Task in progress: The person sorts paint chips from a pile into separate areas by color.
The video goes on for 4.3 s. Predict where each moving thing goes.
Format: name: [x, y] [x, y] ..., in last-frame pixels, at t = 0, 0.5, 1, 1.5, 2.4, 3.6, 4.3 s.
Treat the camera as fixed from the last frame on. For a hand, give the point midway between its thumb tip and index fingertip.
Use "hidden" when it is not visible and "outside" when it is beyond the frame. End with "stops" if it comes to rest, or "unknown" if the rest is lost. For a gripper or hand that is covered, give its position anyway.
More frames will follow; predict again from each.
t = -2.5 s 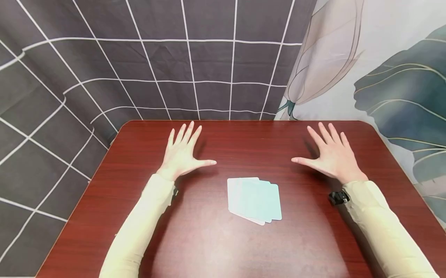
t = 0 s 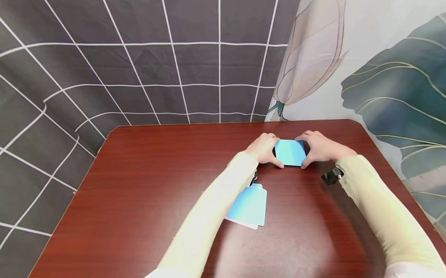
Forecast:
blue paint chip: [249, 206] [249, 206] [249, 206] [249, 204] [249, 203] [278, 165] [293, 146]
left hand: [286, 153] [286, 149] [268, 156] [243, 202] [241, 203] [271, 165] [287, 148]
right hand: [302, 153] [301, 148] [278, 165] [261, 203] [262, 206] [291, 166] [305, 145]

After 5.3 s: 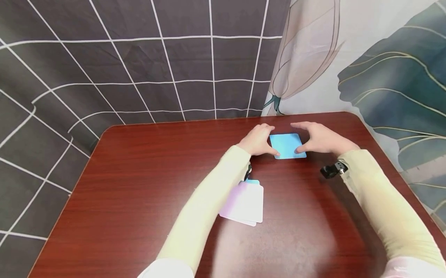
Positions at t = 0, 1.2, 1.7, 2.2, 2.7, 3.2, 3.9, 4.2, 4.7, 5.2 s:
light purple paint chip: [246, 203] [246, 203] [243, 203] [235, 192] [191, 161] [172, 156] [164, 157] stops
left hand: [281, 140] [236, 201] [235, 204] [228, 192] [188, 161] [170, 155] [181, 148] [202, 159] [229, 191] [236, 202]
right hand: [297, 138] [257, 196] [257, 206] [249, 193] [206, 160] [187, 155] [189, 135] [213, 137] [247, 181] [256, 205]

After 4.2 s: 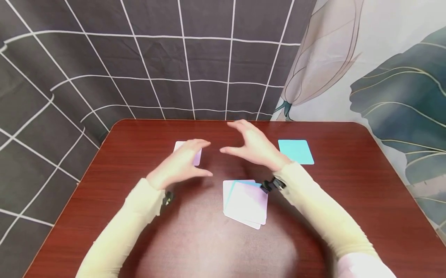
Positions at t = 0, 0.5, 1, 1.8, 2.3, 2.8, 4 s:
light purple paint chip: [249, 204] [249, 204] [249, 204] [250, 204] [239, 188] [215, 163] [187, 153]
left hand: [213, 158] [238, 191] [245, 203] [245, 204] [234, 188] [208, 163] [181, 148]
right hand: [227, 137] [257, 183] [264, 207] [266, 208] [255, 191] [229, 164] [196, 146]

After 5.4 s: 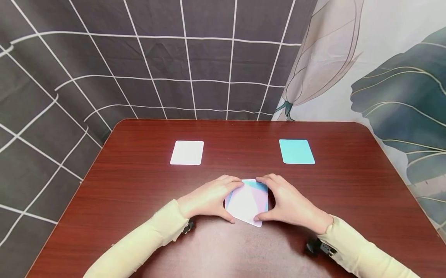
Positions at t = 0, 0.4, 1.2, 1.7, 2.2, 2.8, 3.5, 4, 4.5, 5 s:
light purple paint chip: [247, 204] [248, 204] [248, 200] [227, 176] [202, 156] [185, 149] [188, 153] stops
left hand: [243, 203] [245, 203] [244, 199] [223, 176] [196, 156] [181, 150] [187, 145] [210, 158] [233, 181] [243, 199]
right hand: [259, 200] [261, 208] [260, 202] [239, 177] [211, 156] [195, 149] [196, 139] [231, 144] [255, 170] [264, 198]

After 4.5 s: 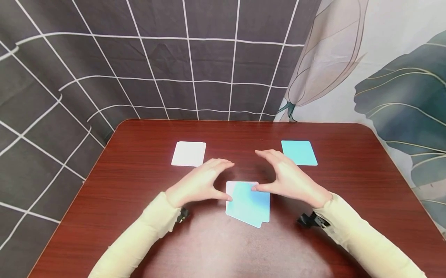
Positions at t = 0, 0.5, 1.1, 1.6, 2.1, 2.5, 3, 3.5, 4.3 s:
blue paint chip: [252, 202] [252, 202] [253, 203] [260, 193] [285, 162] [304, 151] stops
left hand: [235, 182] [245, 200] [247, 202] [253, 192] [277, 162] [294, 152] [296, 152] [297, 148] [268, 140]
right hand: [257, 171] [266, 200] [267, 205] [273, 194] [297, 162] [311, 152] [312, 153] [312, 147] [289, 149]

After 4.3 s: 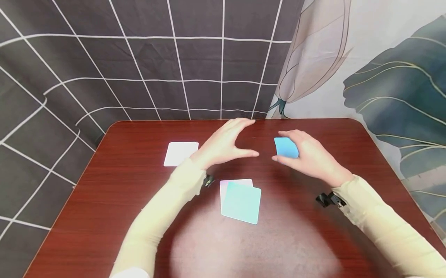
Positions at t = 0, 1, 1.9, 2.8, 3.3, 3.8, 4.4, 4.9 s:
blue paint chip: [242, 203] [241, 203] [241, 204] [255, 185] [274, 162] [290, 145] [292, 148] [292, 149]
left hand: [259, 138] [237, 202] [240, 204] [253, 184] [267, 162] [282, 144] [285, 148] [286, 148]
right hand: [280, 146] [254, 205] [252, 206] [264, 187] [284, 163] [299, 145] stops

